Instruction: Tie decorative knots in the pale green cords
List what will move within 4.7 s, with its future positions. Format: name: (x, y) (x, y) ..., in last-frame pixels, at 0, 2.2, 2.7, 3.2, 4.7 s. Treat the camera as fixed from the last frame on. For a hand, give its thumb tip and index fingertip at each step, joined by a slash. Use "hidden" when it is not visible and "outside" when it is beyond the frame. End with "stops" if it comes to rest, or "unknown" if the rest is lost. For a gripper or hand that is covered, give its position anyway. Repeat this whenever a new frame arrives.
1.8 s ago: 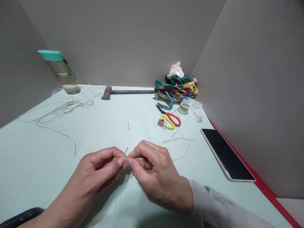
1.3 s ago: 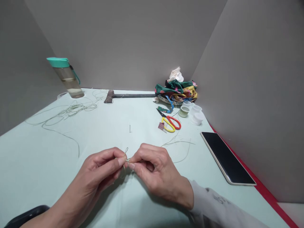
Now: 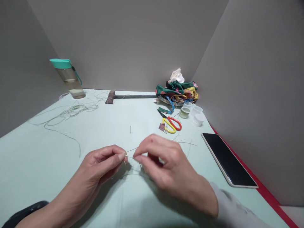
pale green knotted cord bundle: (127, 157) (129, 175) (136, 183) (130, 173) (122, 154)
right hand: (138, 155)/(133, 163) (122, 185)/(138, 172) (126, 191)/(136, 177) (131, 171)/(136, 172) (110, 226)/outside

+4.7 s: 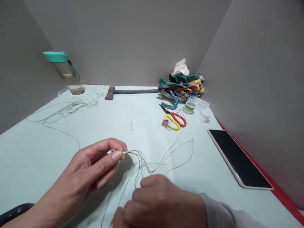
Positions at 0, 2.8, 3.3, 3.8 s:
pale green knotted cord bundle: (123, 153) (120, 181) (125, 177) (126, 177)
left hand: (124, 152)/(124, 161) (106, 182)/(103, 187) unknown
right hand: outside (136, 168)/(133, 181) (136, 172)/(130, 177) (133, 161)/(141, 172)

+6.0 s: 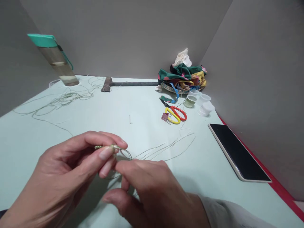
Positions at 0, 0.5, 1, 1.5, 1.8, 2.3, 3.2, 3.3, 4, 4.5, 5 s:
pale green knotted cord bundle: (115, 149) (113, 147) (116, 152) (121, 161) (124, 162) (125, 161) (123, 163) (123, 164) (122, 163) (123, 163) (125, 163)
left hand: (106, 149)/(106, 155) (112, 147)/(116, 149) (108, 153)/(106, 157) (140, 165)/(139, 155) (119, 166)/(123, 170) (112, 176)/(126, 161) (119, 172)/(128, 167) (119, 173)/(126, 166) (109, 174)/(120, 169) (126, 178)/(133, 157) (115, 169)/(123, 167)
right hand: (101, 190)/(111, 177) (115, 206)/(114, 222) (123, 186)/(123, 199) (120, 173)/(119, 188) (123, 164)/(124, 164) (131, 161)/(128, 171) (130, 165)/(126, 169) (130, 163)/(125, 166) (124, 163)/(127, 167) (124, 162)/(124, 172) (130, 164)/(131, 168)

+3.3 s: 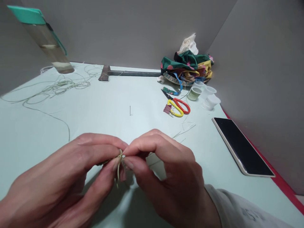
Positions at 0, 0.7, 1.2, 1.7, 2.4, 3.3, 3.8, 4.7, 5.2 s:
left hand: (117, 166)/(125, 159) (106, 167)/(118, 162) (125, 171)/(133, 149) (112, 162)/(122, 160) (127, 166)/(137, 149) (124, 167)/(131, 152) (109, 163)/(120, 158) unknown
right hand: (130, 156)/(124, 159) (123, 156)/(126, 161) (123, 155)/(122, 165) (130, 157)/(130, 161) (129, 158)/(130, 167) (124, 158)/(123, 156) (112, 164)/(122, 167) (129, 152)/(127, 155) (135, 152)/(125, 154)

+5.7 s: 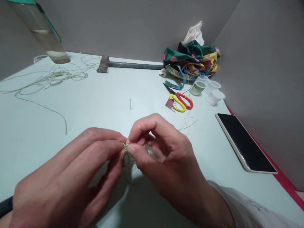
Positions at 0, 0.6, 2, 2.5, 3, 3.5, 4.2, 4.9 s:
pale green knotted cord bundle: (125, 147) (119, 142) (109, 162) (119, 154) (123, 156) (131, 164) (124, 146) (121, 140)
left hand: (134, 151)/(139, 144) (108, 144)/(120, 148) (116, 150)/(103, 173) (119, 146)/(116, 164) (128, 145)/(117, 166) (136, 155)/(128, 170) (130, 140)/(121, 151) (128, 132)/(121, 140)

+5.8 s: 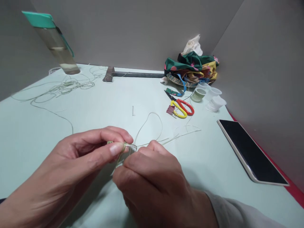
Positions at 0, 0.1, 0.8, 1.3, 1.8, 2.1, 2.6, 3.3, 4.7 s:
pale green knotted cord bundle: (126, 147) (127, 148) (127, 163) (130, 161) (134, 160) (134, 159) (138, 168) (140, 172) (138, 171)
left hand: (132, 142)/(124, 149) (132, 140)/(125, 149) (122, 155)/(120, 173) (124, 156)/(122, 167) (130, 158)/(128, 165) (130, 160)/(131, 167) (131, 167)/(131, 178) (141, 166)/(134, 184) (130, 161)/(137, 163)
right hand: (130, 170)/(126, 197) (130, 171)/(125, 197) (150, 141)/(143, 136) (131, 153)/(133, 159) (136, 144)/(137, 161) (132, 151)/(135, 170) (142, 146)/(137, 162) (152, 132)/(147, 144) (162, 124)/(160, 139)

